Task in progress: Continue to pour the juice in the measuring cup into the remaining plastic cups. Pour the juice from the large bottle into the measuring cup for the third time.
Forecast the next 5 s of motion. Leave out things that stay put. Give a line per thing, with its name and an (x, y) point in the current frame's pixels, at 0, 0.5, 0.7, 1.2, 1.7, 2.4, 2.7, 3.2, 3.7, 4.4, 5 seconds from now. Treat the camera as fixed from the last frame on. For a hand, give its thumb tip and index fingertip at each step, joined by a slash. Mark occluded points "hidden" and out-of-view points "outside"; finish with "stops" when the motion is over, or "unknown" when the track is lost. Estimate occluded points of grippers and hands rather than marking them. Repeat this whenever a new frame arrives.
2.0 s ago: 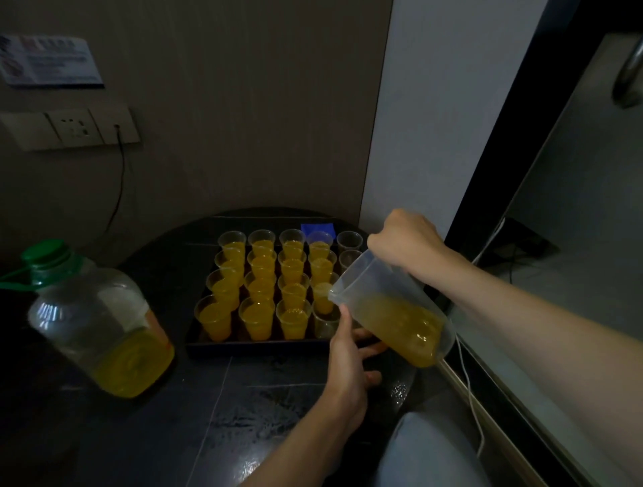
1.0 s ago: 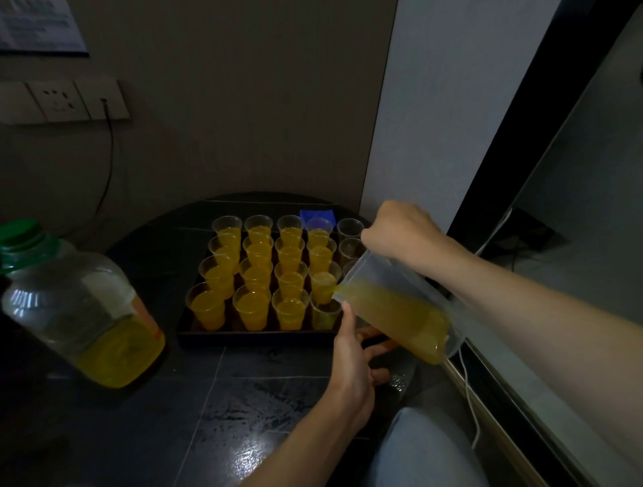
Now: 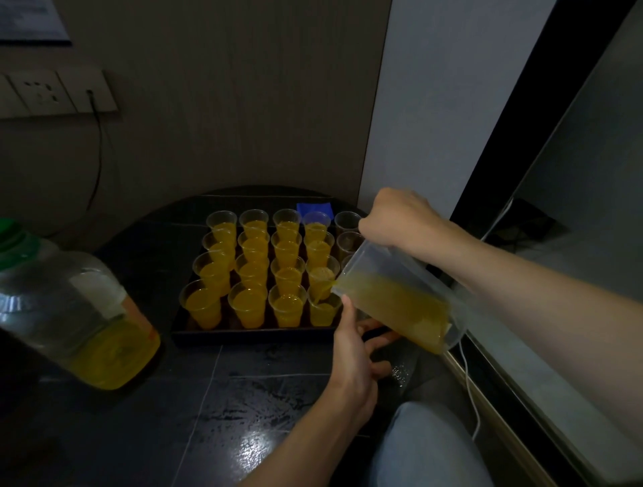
clear plastic measuring cup: (400, 295) (403, 292) (402, 292) (401, 291) (399, 293) (395, 293) (398, 298) (367, 281) (155, 194) (66, 166) (105, 214)
left hand: (350, 292)/(376, 296) (355, 289)/(380, 295) (355, 289)/(378, 294) (354, 289)/(377, 293) (352, 291)/(377, 297) (352, 289)/(373, 291) (352, 290)/(378, 298) (328, 276)/(345, 276) (134, 200)/(134, 212) (86, 203)/(74, 228) (108, 238)/(92, 268)
right hand: (366, 220)/(376, 229) (370, 221)/(377, 229) (370, 219)/(378, 227) (371, 219)/(379, 226) (366, 222)/(375, 230) (379, 220)/(391, 231) (392, 224)/(400, 239) (381, 214)/(383, 229) (234, 178)/(220, 167) (149, 171)/(129, 163) (153, 215)/(150, 207)

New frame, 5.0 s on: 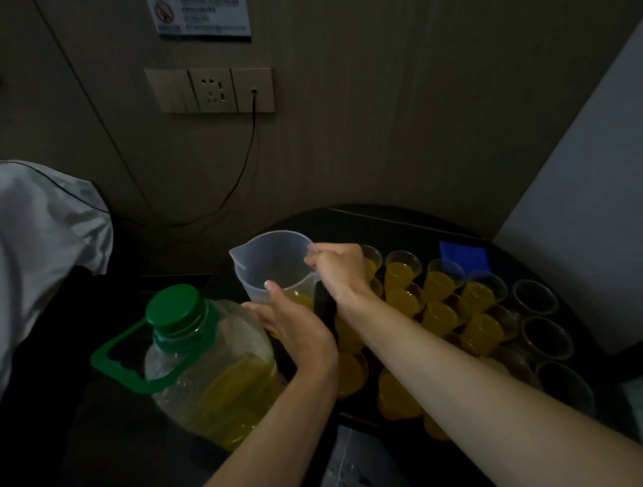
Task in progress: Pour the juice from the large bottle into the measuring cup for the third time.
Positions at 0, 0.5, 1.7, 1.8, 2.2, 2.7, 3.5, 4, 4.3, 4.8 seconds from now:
clear plastic measuring cup: (278, 271) (273, 278) (259, 291) (258, 293) outside stops
large clear juice bottle with green handle: (213, 370) (213, 370) (213, 370) (213, 370) (213, 370) (213, 370) (235, 381) (241, 380) (240, 377) (241, 374)
green bottle cap: (176, 308) (176, 308) (176, 308) (176, 308) (176, 308) (176, 308) (168, 312) (173, 315) (169, 307) (321, 421)
left hand: (264, 284)/(237, 306) (261, 287)/(234, 307) (267, 291)/(240, 306) (270, 289)/(246, 305) (302, 299)/(271, 323) (193, 446)/(63, 431) (249, 399)/(185, 318) (256, 394)/(194, 318) (257, 395)/(194, 324) (256, 393)/(187, 318)
right hand: (308, 256)/(305, 242) (305, 265)/(298, 256) (306, 255)/(296, 273) (307, 253)/(294, 267) (324, 246)/(334, 226) (132, 288)/(172, 248) (137, 334)/(156, 313) (116, 344)/(128, 263) (125, 322)/(166, 299) (296, 432)/(327, 407)

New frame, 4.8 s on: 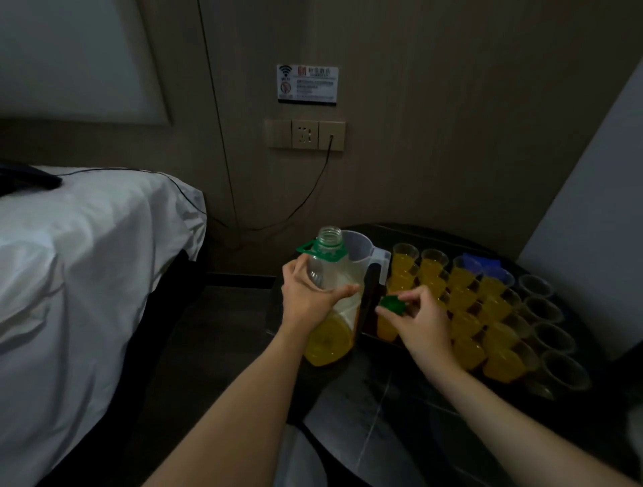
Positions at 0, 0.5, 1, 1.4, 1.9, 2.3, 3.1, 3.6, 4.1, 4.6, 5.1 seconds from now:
large clear juice bottle with green handle: (331, 299) (328, 298) (326, 299) (327, 300) (329, 303) (327, 304) (283, 261) (270, 248) (265, 241) (262, 239) (260, 237)
green bottle cap: (393, 304) (367, 382) stops
left hand: (356, 287)/(310, 253) (356, 285)/(311, 253) (356, 287)/(313, 254) (357, 287)/(315, 255) (348, 282)/(317, 254) (332, 339)/(302, 295) (285, 272)/(278, 212) (273, 252)/(275, 197) (270, 240)/(280, 194) (269, 240)/(279, 194) (265, 237)/(277, 194)
right hand: (377, 311)/(395, 300) (354, 391)/(361, 358) (360, 386)/(364, 348) (362, 319)/(369, 285) (312, 260)/(313, 256) (321, 242)/(316, 243) (360, 213)/(356, 209) (347, 211)/(346, 208) (345, 217)/(343, 213) (343, 220)/(341, 216) (341, 219)/(338, 218)

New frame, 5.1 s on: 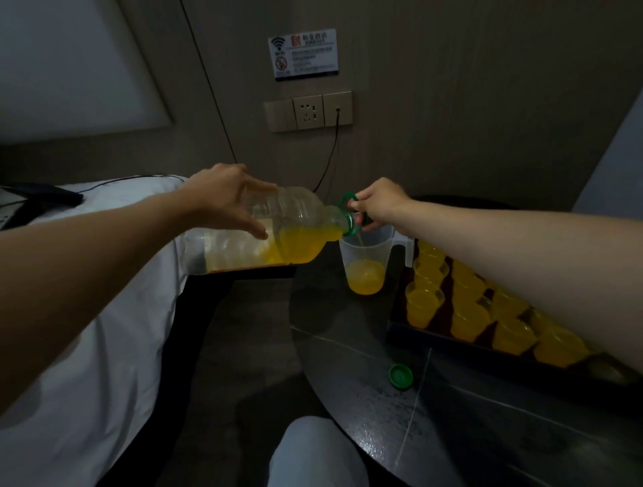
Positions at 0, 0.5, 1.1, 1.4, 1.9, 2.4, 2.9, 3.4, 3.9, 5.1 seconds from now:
large clear juice bottle with green handle: (269, 231) (269, 228) (271, 224) (269, 224) (267, 223) (261, 222) (258, 216) (259, 216) (262, 214) (268, 193)
left hand: (270, 233)/(278, 183) (271, 230)/(279, 179) (275, 224)/(284, 174) (275, 225)/(283, 176) (273, 222)/(280, 172) (270, 220)/(279, 170) (266, 217)/(277, 168) (267, 220)/(278, 170) (270, 218)/(285, 170) (277, 197)/(297, 155)

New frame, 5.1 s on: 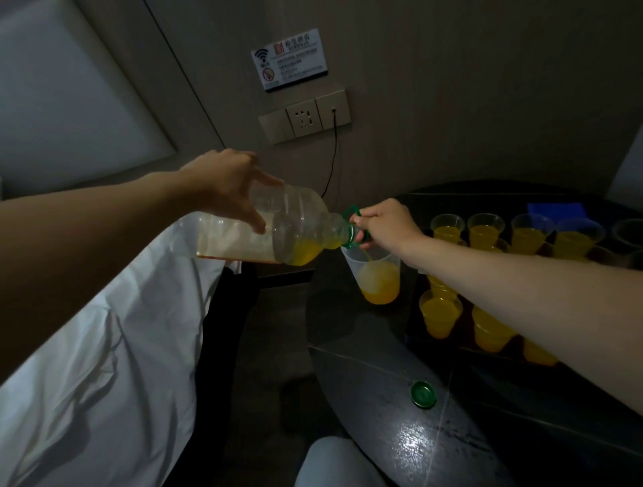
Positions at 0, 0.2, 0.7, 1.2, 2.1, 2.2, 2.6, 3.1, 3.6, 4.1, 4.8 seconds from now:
large clear juice bottle with green handle: (261, 224) (260, 222) (261, 212) (276, 198) (299, 182) (296, 183) (284, 201) (278, 254) (323, 303) (335, 326) (332, 345)
green bottle cap: (423, 395) (423, 395) (423, 395) (423, 395) (423, 395) (423, 395) (423, 395) (423, 395) (423, 395) (420, 358) (415, 297)
left hand: (268, 229)/(285, 181) (268, 226)/(286, 178) (266, 222)/(290, 172) (284, 209)/(315, 163) (306, 196)/(346, 156) (303, 198)/(342, 155) (283, 218)/(311, 145) (299, 294)/(258, 241) (352, 337)/(298, 314) (370, 362)/(312, 332) (351, 334)/(282, 280)
right hand: (359, 216)/(352, 219) (358, 217)/(352, 218) (358, 219)/(353, 215) (366, 222)/(360, 233) (381, 224)/(373, 233) (381, 222)/(375, 233) (390, 201)/(385, 210) (355, 200)/(347, 172) (396, 312)/(383, 268) (413, 418)/(398, 383) (415, 316)/(404, 291)

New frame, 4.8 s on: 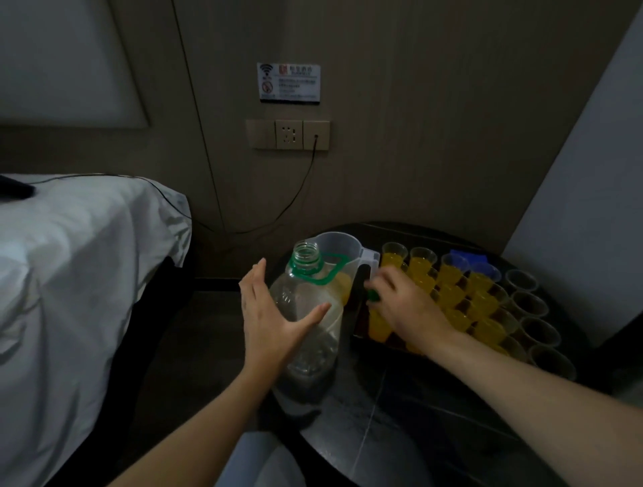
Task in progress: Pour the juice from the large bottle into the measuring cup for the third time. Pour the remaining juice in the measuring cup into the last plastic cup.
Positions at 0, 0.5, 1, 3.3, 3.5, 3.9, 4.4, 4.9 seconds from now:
green bottle cap: (373, 294) (309, 233) (306, 246) (305, 247) (304, 254) stops
left hand: (329, 306)/(266, 257) (337, 288)/(307, 262) (337, 285)/(309, 262) unknown
right hand: (371, 309)/(367, 287) (300, 235)/(303, 209) (300, 254)/(293, 232) (285, 223)/(318, 251) (304, 224)/(324, 201) (390, 221)/(386, 196) (413, 197)/(406, 192) (371, 218)/(366, 224)

